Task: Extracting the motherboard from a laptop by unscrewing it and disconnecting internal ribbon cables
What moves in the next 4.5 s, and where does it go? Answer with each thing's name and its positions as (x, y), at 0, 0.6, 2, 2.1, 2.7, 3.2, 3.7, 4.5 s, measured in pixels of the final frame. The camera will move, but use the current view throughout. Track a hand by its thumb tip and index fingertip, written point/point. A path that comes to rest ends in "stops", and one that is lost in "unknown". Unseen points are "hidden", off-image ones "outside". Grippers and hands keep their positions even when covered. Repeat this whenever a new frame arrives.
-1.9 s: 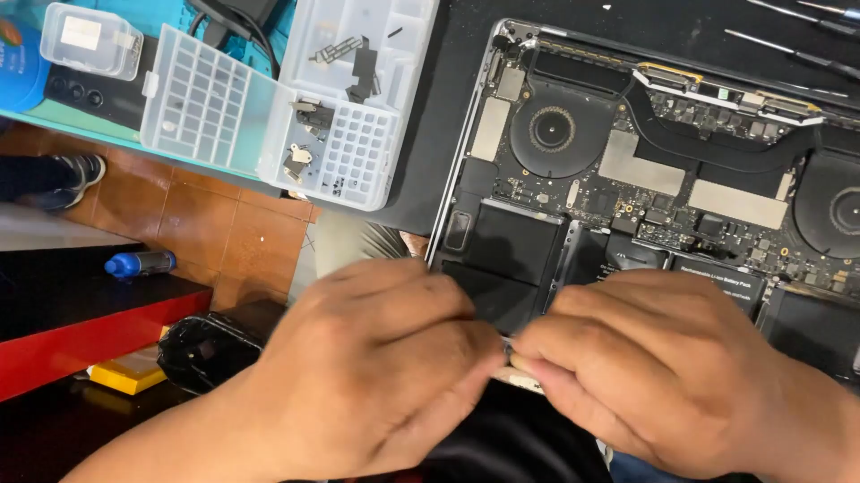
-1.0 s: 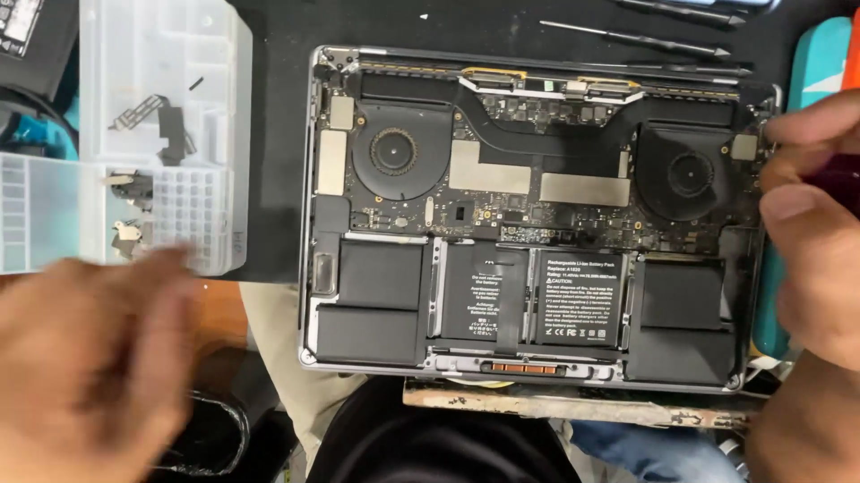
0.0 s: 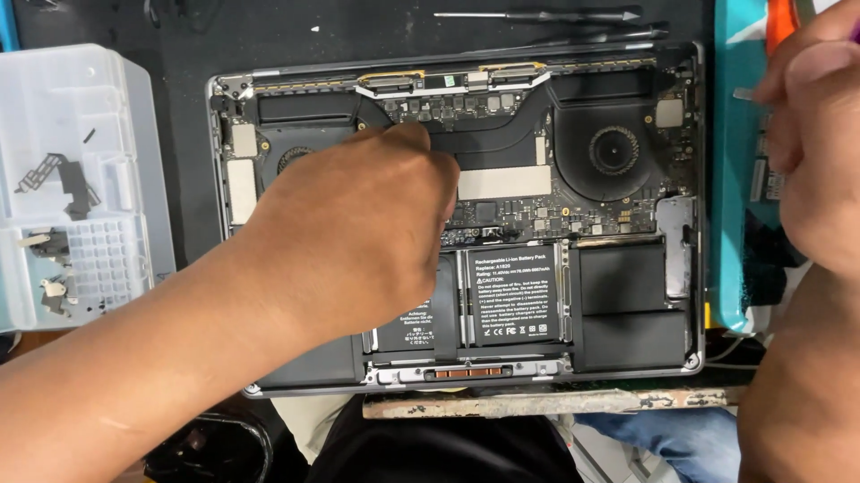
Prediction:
purple-handled precision screwdriver: (836, 27) (850, 34) hidden hidden hidden (801, 67) (852, 62) (823, 58)
left hand: (395, 246)/(416, 245) (398, 247)/(425, 234) (414, 221)/(439, 235) (417, 219)/(442, 234) (429, 204)/(439, 220) (475, 209)/(445, 241) (471, 235)/(474, 220) (446, 286)/(449, 200)
right hand: (821, 58)/(769, 89) (796, 51)/(765, 94) (785, 96)/(749, 99) (777, 101)/(746, 101) (765, 100)/(746, 111) (784, 87)/(757, 114) (795, 58)/(753, 115) (783, 64)/(761, 95)

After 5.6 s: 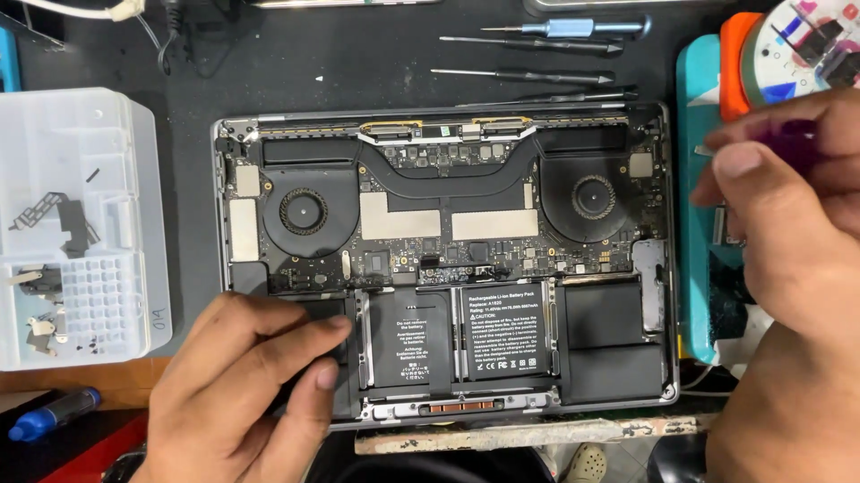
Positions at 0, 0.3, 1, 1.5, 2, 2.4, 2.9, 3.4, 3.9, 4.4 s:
purple-handled precision screwdriver: (779, 140) (760, 158) (572, 168) (554, 170) (556, 173) (557, 172) (554, 194) (559, 173) stops
left hand: (327, 364)/(342, 326) (325, 383)/(342, 358) (308, 357)/(323, 340) (315, 351)/(326, 334) (317, 348)/(327, 332) stops
right hand: (737, 142)/(727, 127) (838, 127)/(775, 117) (589, 173)/(584, 156) (575, 170)/(563, 163) (575, 169)/(566, 165) (570, 174)/(564, 165) (565, 191)/(561, 189) (575, 172)/(569, 168) (572, 172)/(564, 165) (567, 176)/(565, 176)

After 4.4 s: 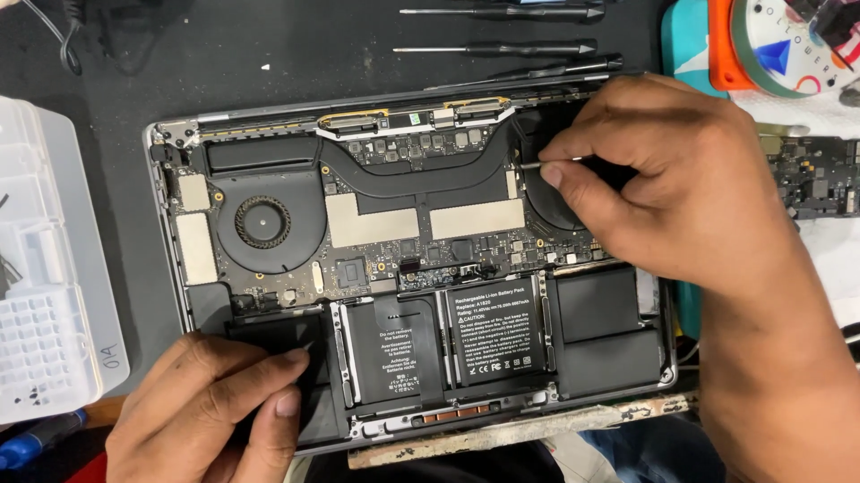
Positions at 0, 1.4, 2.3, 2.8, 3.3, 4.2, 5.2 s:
left hand: (290, 383)/(300, 354) (292, 386)/(304, 355) (296, 382)/(307, 355) (452, 259)/(466, 235) (525, 159)/(485, 163) (535, 131)/(494, 142) (535, 127)/(502, 146)
right hand: (548, 165)/(545, 165) (550, 154)/(543, 147) (551, 154)/(546, 146) (555, 156)/(548, 150) (571, 159)/(560, 155) (582, 160)/(550, 160) (578, 163)/(564, 159)

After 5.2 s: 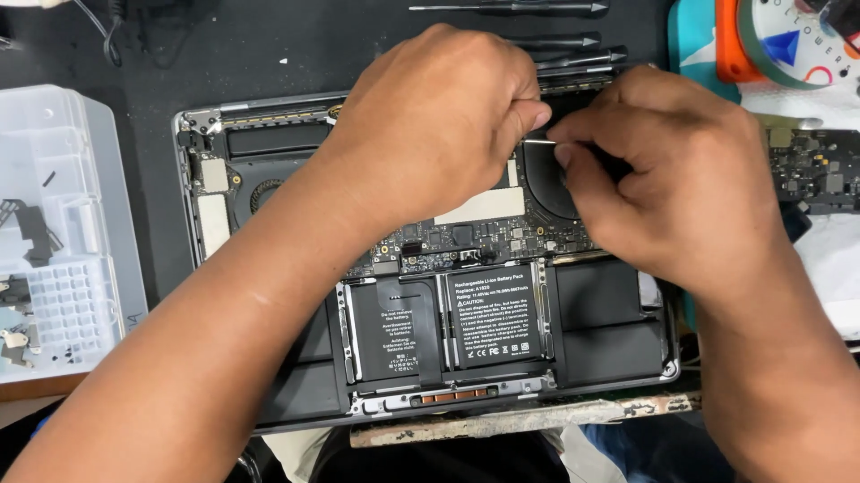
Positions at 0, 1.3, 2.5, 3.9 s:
purple-handled precision screwdriver: (544, 141) (533, 141) (542, 148) (795, 11)
left hand: (536, 109)/(504, 128) (539, 102)/(501, 129) (522, 119)/(503, 134) (510, 182)/(510, 115)
right hand: (577, 143)/(563, 139) (564, 139)/(550, 136) (568, 146)/(552, 143) (817, 25)/(798, 11)

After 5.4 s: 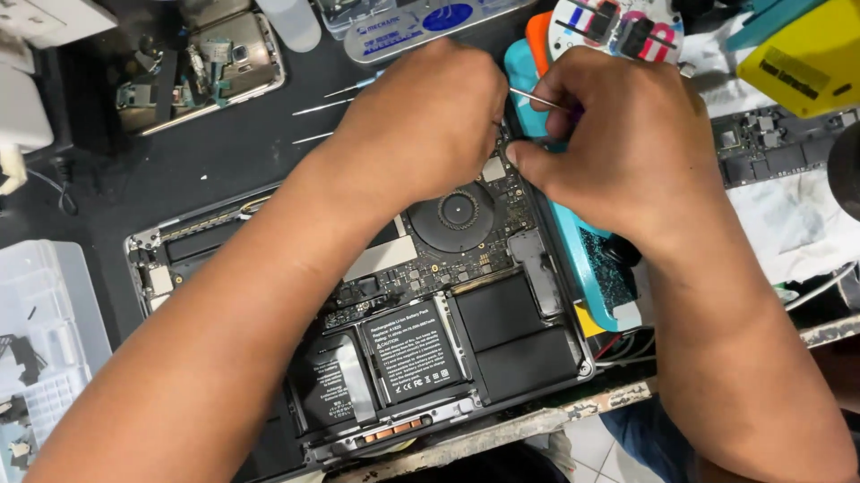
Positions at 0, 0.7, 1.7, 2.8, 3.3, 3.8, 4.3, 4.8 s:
purple-handled precision screwdriver: (558, 107) (569, 119) (560, 121) (564, 123) (564, 122) (593, 116) (559, 75) (450, 216)
left hand: (470, 137)/(465, 139) (481, 136)/(496, 121) (479, 122)/(465, 140) (472, 207)/(497, 214) (467, 197)/(484, 213) outside/(1, 307) outside/(146, 467) (104, 400)/(104, 400)
right hand: (522, 148)/(547, 117) (537, 152)/(576, 129) (520, 155)/(570, 125) (532, 149)/(570, 121) (542, 148)/(566, 123) (539, 124)/(575, 98) (566, 101)/(564, 77) (421, 230)/(423, 208)

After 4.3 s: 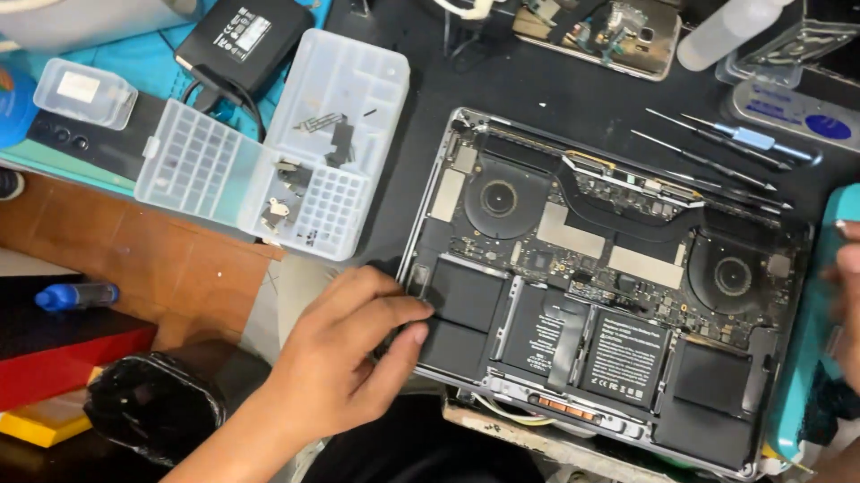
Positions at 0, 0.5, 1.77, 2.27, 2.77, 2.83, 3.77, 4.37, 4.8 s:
purple-handled precision screwdriver: (847, 228) (781, 287) (809, 244) (518, 280) (524, 242) (524, 243) (473, 252) (471, 252) (580, 293)
left hand: (419, 330)/(429, 310) (399, 229)/(401, 229) (392, 309)/(403, 301) (403, 329)/(409, 313) (419, 274)/(435, 255) (415, 271)/(431, 263) (418, 259)/(442, 258) (423, 249)/(457, 258) (452, 269)/(445, 264)
right hand: (843, 252)/(841, 231) (738, 279)/(732, 261) (790, 273)/(783, 255) (543, 289)/(532, 273) (508, 252)/(483, 244) (508, 251)/(482, 243) (494, 253)/(478, 247) (499, 258)/(469, 247) (606, 306)/(592, 285)

